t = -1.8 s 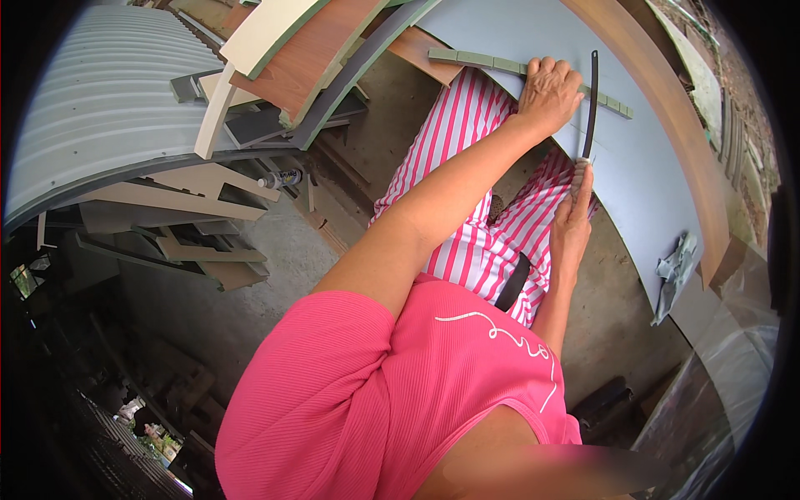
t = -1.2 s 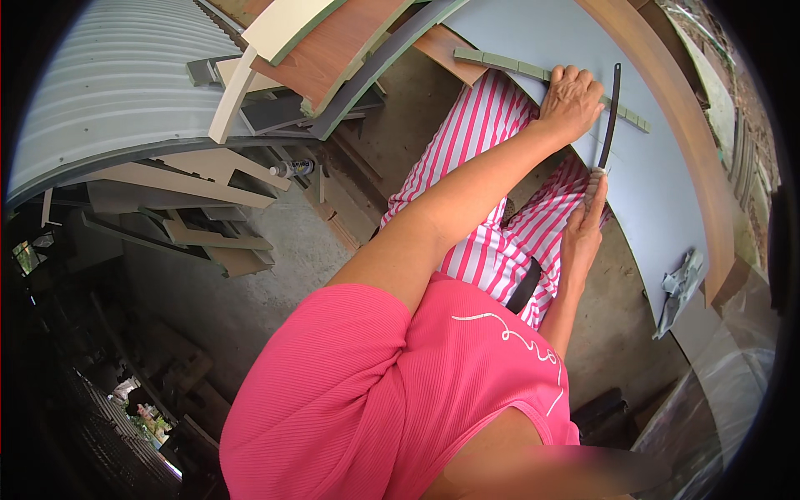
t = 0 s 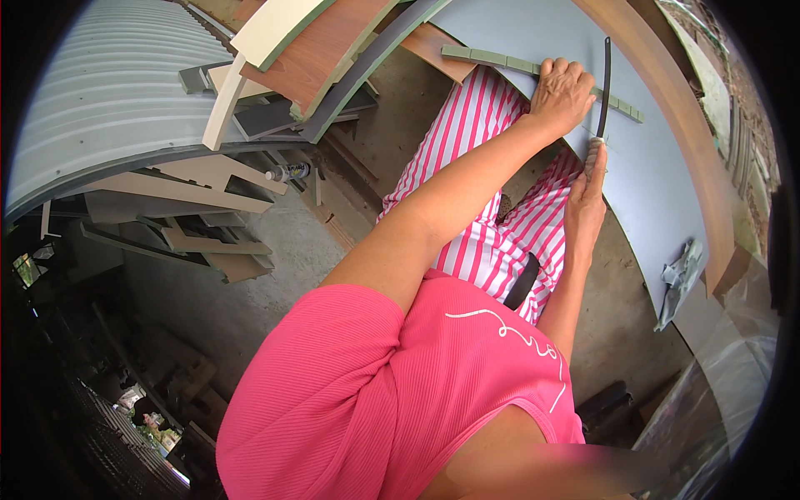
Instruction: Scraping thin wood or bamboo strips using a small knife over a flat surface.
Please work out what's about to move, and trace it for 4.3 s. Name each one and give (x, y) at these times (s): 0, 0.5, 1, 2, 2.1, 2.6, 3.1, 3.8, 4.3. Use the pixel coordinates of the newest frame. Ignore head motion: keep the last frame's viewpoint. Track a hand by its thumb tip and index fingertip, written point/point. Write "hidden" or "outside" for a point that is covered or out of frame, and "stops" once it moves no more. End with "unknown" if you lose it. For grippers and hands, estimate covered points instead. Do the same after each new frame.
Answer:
hacksaw blade knife with wrapped handle: (604, 110) (600, 128) (598, 147) (596, 155) (597, 156) (603, 114) (604, 100) (604, 110) (609, 103)
right hand: (583, 177)/(605, 147) (580, 190)/(604, 160) (573, 218)/(597, 186) (572, 233)/(594, 197) (572, 234)/(594, 198) (587, 185)/(606, 153) (590, 168)/(610, 135) (590, 183)/(610, 149) (592, 170)/(612, 137)

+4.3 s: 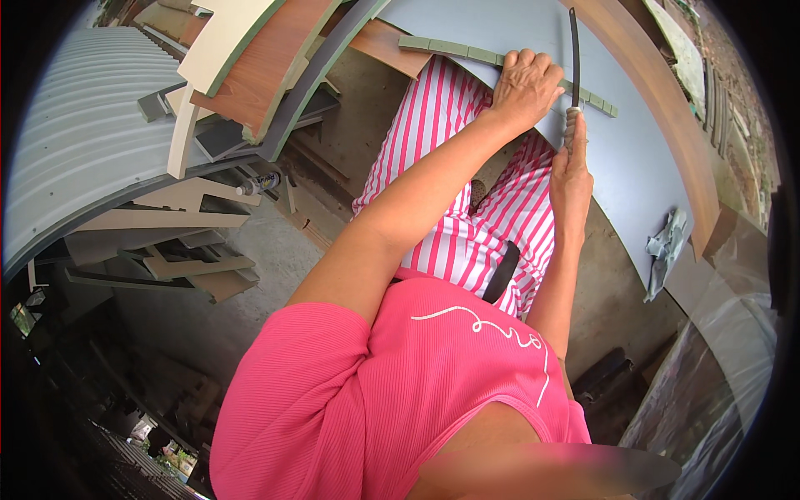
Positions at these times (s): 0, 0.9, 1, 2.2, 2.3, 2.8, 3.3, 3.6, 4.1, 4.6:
green notched wood strip: (508, 62) (510, 67) (510, 66) (522, 69) stops
hacksaw blade knife with wrapped handle: (576, 81) (578, 83) (578, 86) (566, 94) (568, 73) (562, 121) (569, 72) (563, 123) (568, 77) (566, 76)
right hand: (564, 151)/(582, 116) (565, 158)/(586, 123) (564, 160)/(585, 125) (545, 185)/(569, 146) (545, 159)/(567, 119) (540, 213)/(566, 176) (547, 160)/(571, 121) (543, 214)/(568, 178) (545, 166)/(569, 127) (545, 165)/(569, 123)

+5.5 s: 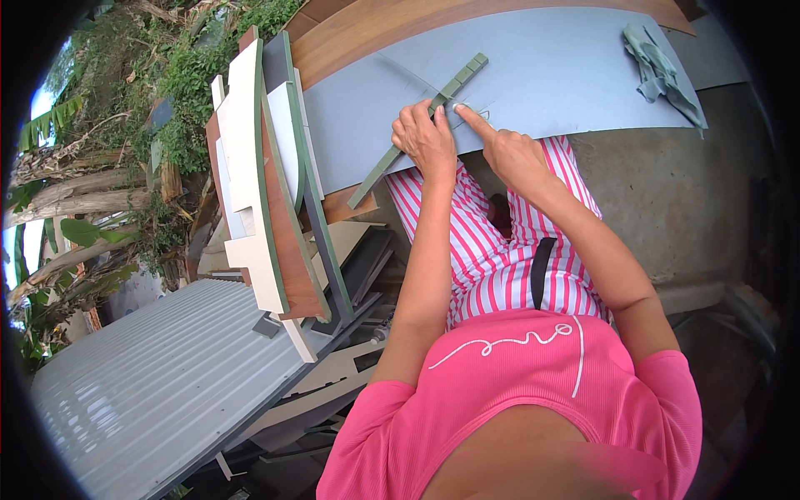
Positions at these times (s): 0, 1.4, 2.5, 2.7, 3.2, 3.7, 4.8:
hacksaw blade knife with wrapped handle: (426, 84) (455, 106) (434, 95) (480, 126) (420, 86) (467, 118) (423, 86)
right hand: (496, 145)/(465, 107) (528, 176)/(501, 135) (502, 154)/(474, 118) (550, 199)/(525, 160) (488, 138)/(459, 102) (540, 189)/(516, 150) (492, 142)/(464, 106)

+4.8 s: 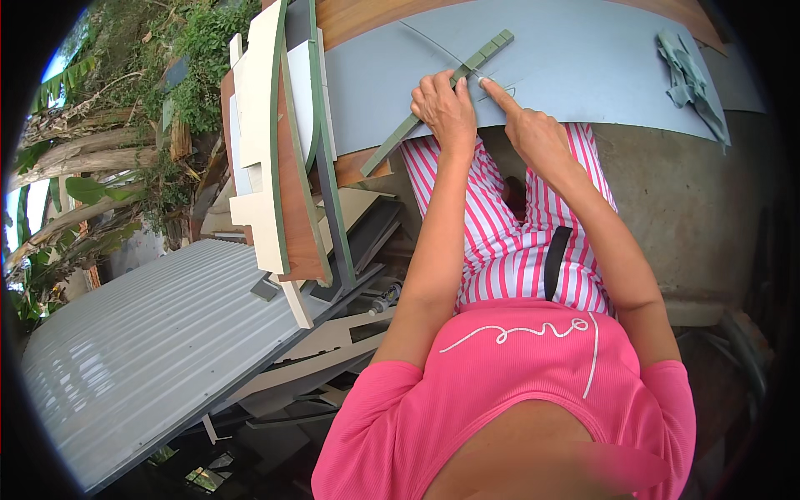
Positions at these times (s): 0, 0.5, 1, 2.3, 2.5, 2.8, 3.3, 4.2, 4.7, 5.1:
hacksaw blade knife with wrapped handle: (451, 55) (499, 99) (478, 75) (463, 64) (467, 69) (505, 103) (463, 64) (480, 78) (450, 55) (502, 100)
right hand: (517, 121)/(492, 80) (563, 183)/(547, 142) (544, 151)/(518, 109) (527, 133)/(504, 93) (530, 138)/(507, 97) (567, 185)/(551, 144) (525, 132)/(503, 91) (545, 155)/(522, 114) (516, 118)/(489, 78) (566, 185)/(548, 142)

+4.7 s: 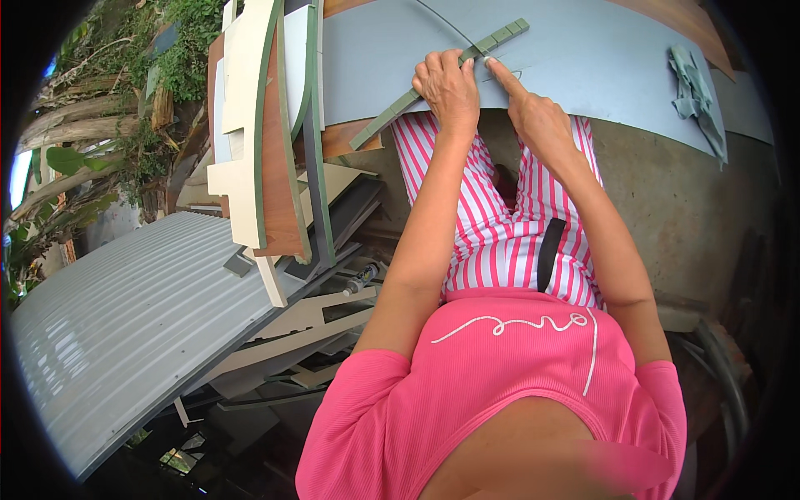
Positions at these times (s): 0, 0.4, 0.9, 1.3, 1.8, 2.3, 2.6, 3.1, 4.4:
green notched wood strip: (436, 74) (434, 76) (432, 73) (418, 65) (411, 63) (411, 62) (412, 65) (412, 65) (408, 72)
hacksaw blade knife with wrapped handle: (459, 32) (507, 84) (450, 30) (492, 77) (472, 59) (438, 30) (480, 67) (451, 37) (456, 42)
left hand: (469, 63)/(458, 51) (469, 65)/(458, 54) (464, 62)/(453, 52) (448, 50)/(436, 41) (439, 50)/(428, 41) (440, 49)/(430, 39) (444, 51)/(433, 42) (444, 49)/(434, 40) (451, 48)/(440, 39)
right hand: (519, 104)/(496, 61) (563, 177)/(551, 132) (513, 98)/(489, 56) (550, 169)/(536, 123) (533, 137)/(512, 93) (503, 95)/(477, 56) (539, 153)/(520, 108) (508, 103)/(486, 63) (513, 106)/(491, 65)

